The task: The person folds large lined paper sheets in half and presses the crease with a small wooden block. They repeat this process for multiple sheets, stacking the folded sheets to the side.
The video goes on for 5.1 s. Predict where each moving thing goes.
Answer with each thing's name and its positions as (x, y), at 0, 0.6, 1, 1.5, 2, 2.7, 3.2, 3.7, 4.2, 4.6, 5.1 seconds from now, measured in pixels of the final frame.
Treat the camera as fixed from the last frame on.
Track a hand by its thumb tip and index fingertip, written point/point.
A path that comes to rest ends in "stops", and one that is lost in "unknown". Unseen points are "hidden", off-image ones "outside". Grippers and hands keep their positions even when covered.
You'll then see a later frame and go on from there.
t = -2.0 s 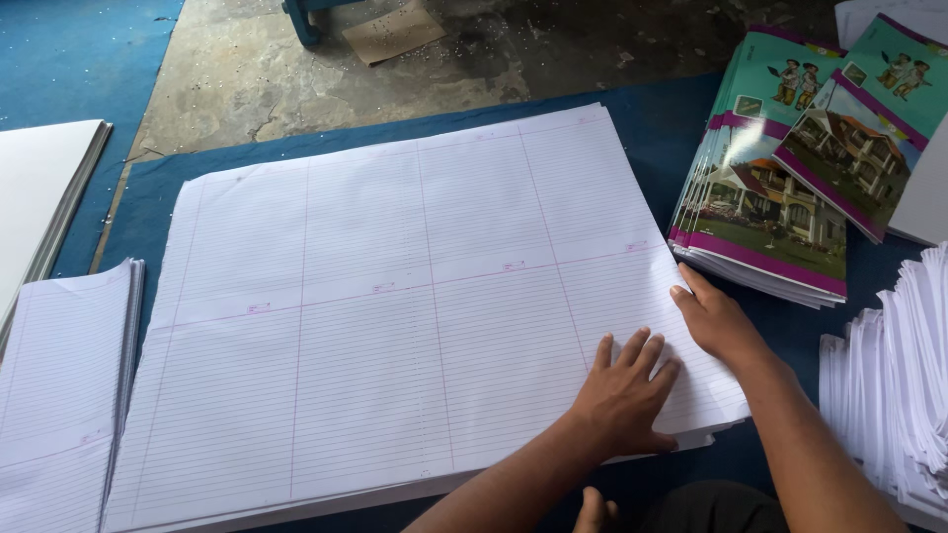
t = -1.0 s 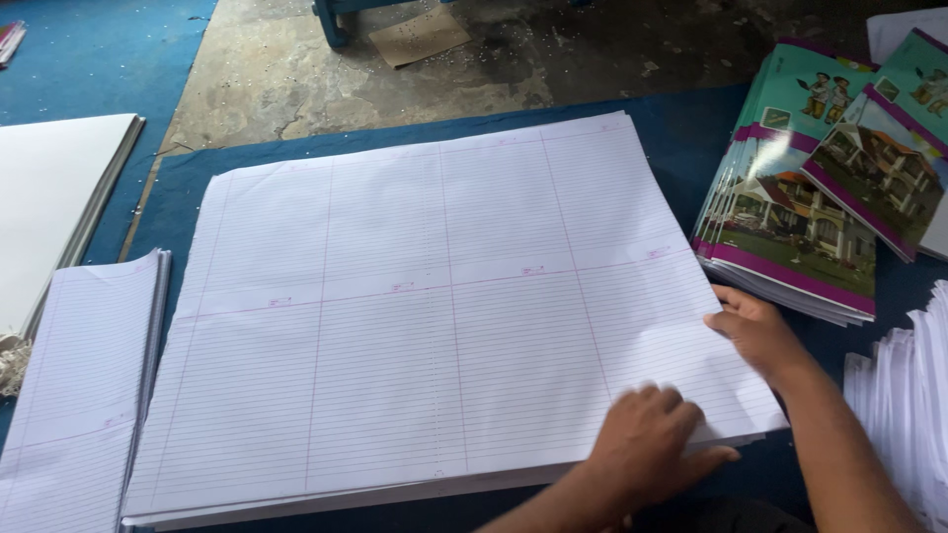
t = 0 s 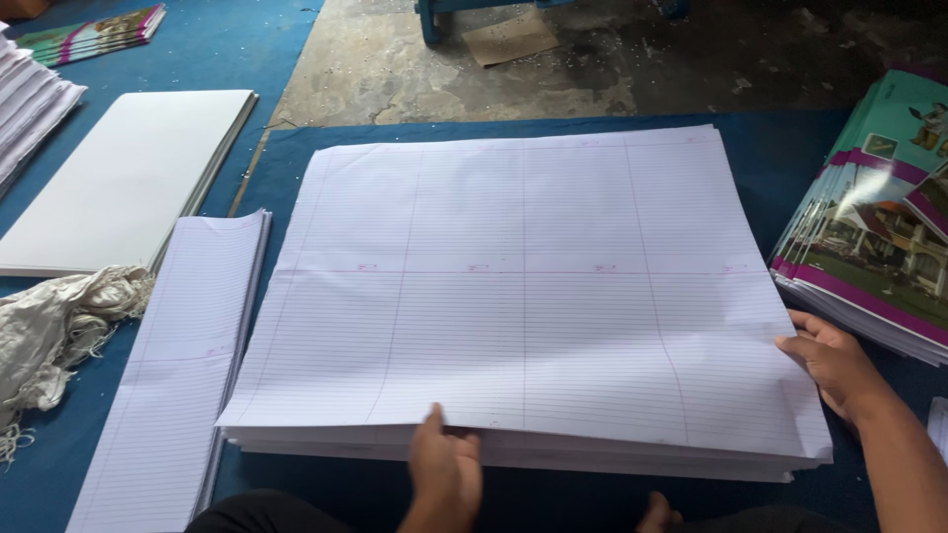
bunch of large lined paper sheets: (524, 272) (529, 273) (531, 273) (532, 270) (531, 265) (532, 264) (530, 265) (516, 243) (488, 113) (495, 42) (508, 66)
left hand: (432, 410)/(439, 421) (232, 393)/(238, 394) (251, 342)/(251, 362) (277, 319)/(268, 326) (272, 315)/(257, 307) (315, 217)/(300, 224) (317, 222)/(310, 228) (277, 190)/(287, 205) (191, 116)/(217, 129) (208, 137)/(228, 143) (227, 141)/(251, 161)
right hand: (777, 339)/(778, 319) (786, 341)/(790, 323) (782, 308)/(796, 305) (779, 300)/(793, 281) (772, 280)/(782, 275) (736, 207)/(755, 223) (720, 214)/(733, 221) (753, 160)/(774, 176) (786, 59)/(777, 70) (802, 97)/(824, 97) (795, 85)/(789, 105)

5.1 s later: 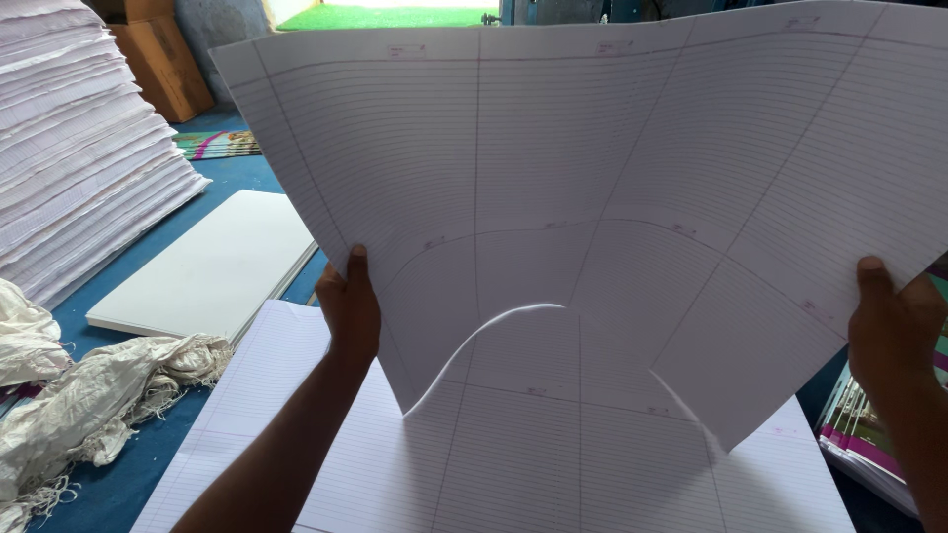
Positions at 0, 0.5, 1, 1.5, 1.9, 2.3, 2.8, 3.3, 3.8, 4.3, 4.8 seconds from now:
bunch of large lined paper sheets: (600, 221) (584, 248) (580, 365) (582, 407) (587, 407) (587, 407) (586, 405) (610, 405) (676, 407) (647, 404) (624, 401)
left hand: (358, 251)/(369, 267) (324, 209)/(334, 219) (360, 256)/(357, 269) (377, 314)/(371, 318) (364, 328)/(350, 325) (364, 339)/(351, 339) (341, 374)/(335, 381) (361, 383)/(355, 385) (433, 385)/(429, 388) (444, 388)/(438, 385) (464, 389)/(460, 389)
right hand: (865, 266)/(860, 282) (864, 230)/(864, 242) (839, 280)/(844, 296) (807, 362)/(823, 373) (828, 386)/(850, 378) (827, 398)/(843, 385) (870, 468)/(872, 488) (881, 436)/(884, 454) (855, 403)/(868, 422) (695, 399)/(703, 410) (587, 414)/(596, 425)

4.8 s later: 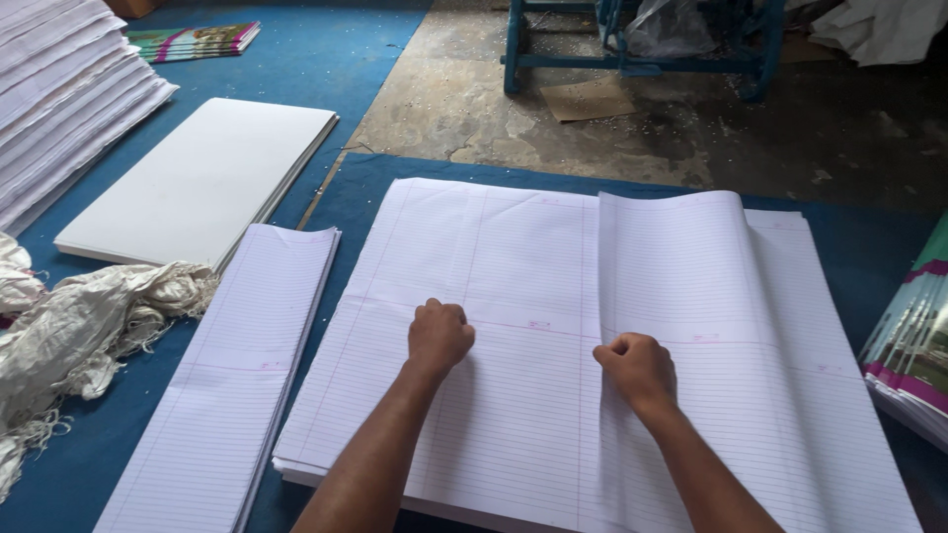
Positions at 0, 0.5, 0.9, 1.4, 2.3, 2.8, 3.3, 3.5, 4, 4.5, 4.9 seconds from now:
bunch of large lined paper sheets: (637, 341) (612, 342) (603, 343) (592, 334) (566, 336) stops
left hand: (466, 326)/(461, 327) (502, 333)/(472, 335) (495, 338)/(476, 328) (464, 324)/(458, 323) (438, 329)/(438, 329) (440, 333)/(401, 302) (437, 332)/(401, 307) (435, 332)/(406, 310) (432, 332)/(423, 314) (513, 370)/(466, 360) (521, 374)/(510, 320)
right hand: (597, 353)/(604, 364) (507, 352)/(514, 362) (474, 347)/(493, 361) (593, 341)/(593, 332) (666, 342)/(700, 319) (671, 341)/(690, 314) (668, 345)/(688, 315) (665, 350)/(688, 313) (664, 354)/(690, 317) (664, 357)/(686, 320) (765, 365)/(777, 354)

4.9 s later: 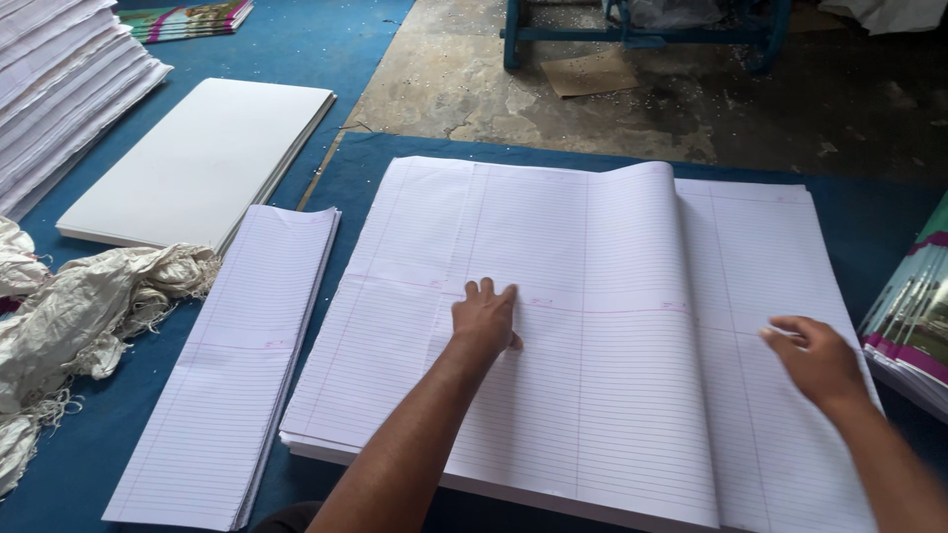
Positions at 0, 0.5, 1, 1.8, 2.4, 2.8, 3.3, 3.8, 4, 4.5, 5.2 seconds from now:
dark wooden block: hidden hidden (932, 443) (729, 389) (742, 377) (726, 311) (715, 256) (699, 219) (698, 206) (700, 208) (711, 269)
left hand: (522, 347)/(511, 295) (504, 338)/(538, 305) (536, 370)/(534, 304) (545, 384)/(531, 308) (549, 381)/(535, 308) (549, 377)/(535, 305) stops
right hand: (762, 335)/(774, 325) (885, 437)/(901, 422) (897, 439)/(917, 447) (698, 392)/(697, 360) (709, 375)/(698, 350) (696, 309)/(690, 285) (686, 250)/(689, 230) (680, 214)/(689, 196) (679, 202)/(691, 184) (680, 204)/(691, 186) (685, 261)/(687, 241)

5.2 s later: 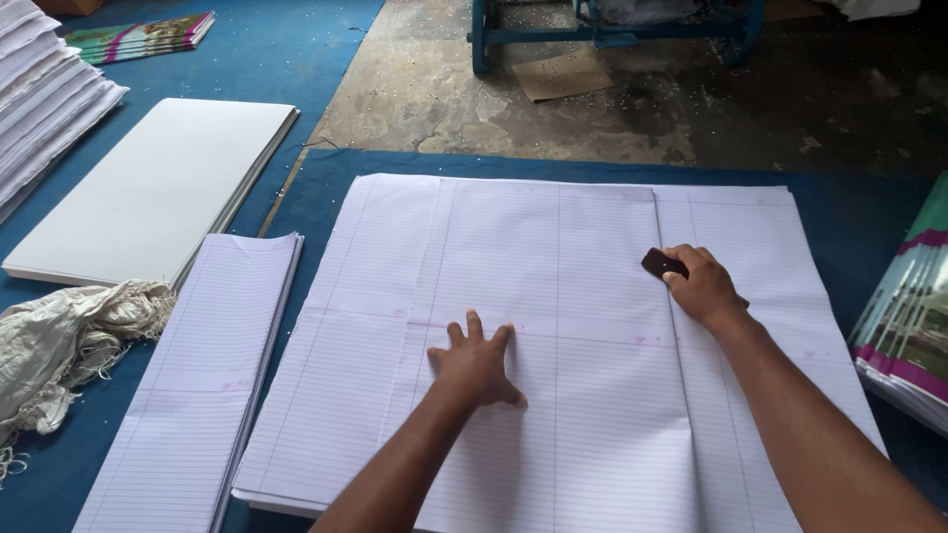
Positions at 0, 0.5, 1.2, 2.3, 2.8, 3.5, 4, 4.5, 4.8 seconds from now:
dark wooden block: (695, 283) (715, 348) (732, 428) outside outside outside (834, 473) (837, 500) (837, 500)
left hand: (524, 413)/(510, 327) (522, 412)/(514, 330) (524, 428)/(523, 347) (527, 444)/(520, 346) (528, 444)/(520, 347) (530, 441)/(522, 345) (519, 435)/(506, 353) (393, 362)/(384, 350) (396, 364)/(397, 353)
right hand: (667, 276)/(668, 254) (670, 327)/(668, 302) (675, 389)/(663, 362) (691, 508)/(661, 480) outside/(672, 518) (698, 484)/(674, 456) (786, 406)/(786, 378) (681, 402)/(701, 371) (666, 395)/(701, 370)

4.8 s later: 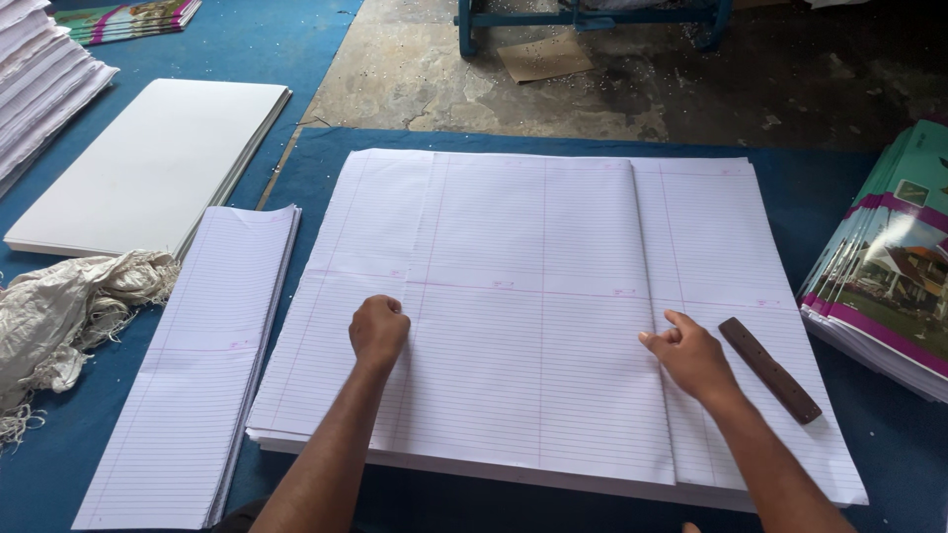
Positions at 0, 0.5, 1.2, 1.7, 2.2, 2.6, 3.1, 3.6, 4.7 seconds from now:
bunch of large lined paper sheets: (530, 293) (581, 296) (558, 297) (543, 298) (534, 300) stops
left hand: (398, 320)/(399, 311) (451, 320)/(455, 311) (466, 317)/(467, 313) (492, 327)/(465, 318) (489, 334)/(465, 325) (479, 332)/(464, 321) (478, 330)/(467, 320) (475, 328)/(467, 319) (473, 318)/(468, 319)
right hand: (641, 337)/(672, 316) (670, 310)/(677, 307) (598, 335)/(625, 291) (563, 332)/(574, 289) (562, 318)/(581, 279) (550, 323)/(573, 280) (538, 328)/(569, 281) (526, 342)/(570, 285) (527, 337)/(572, 284)

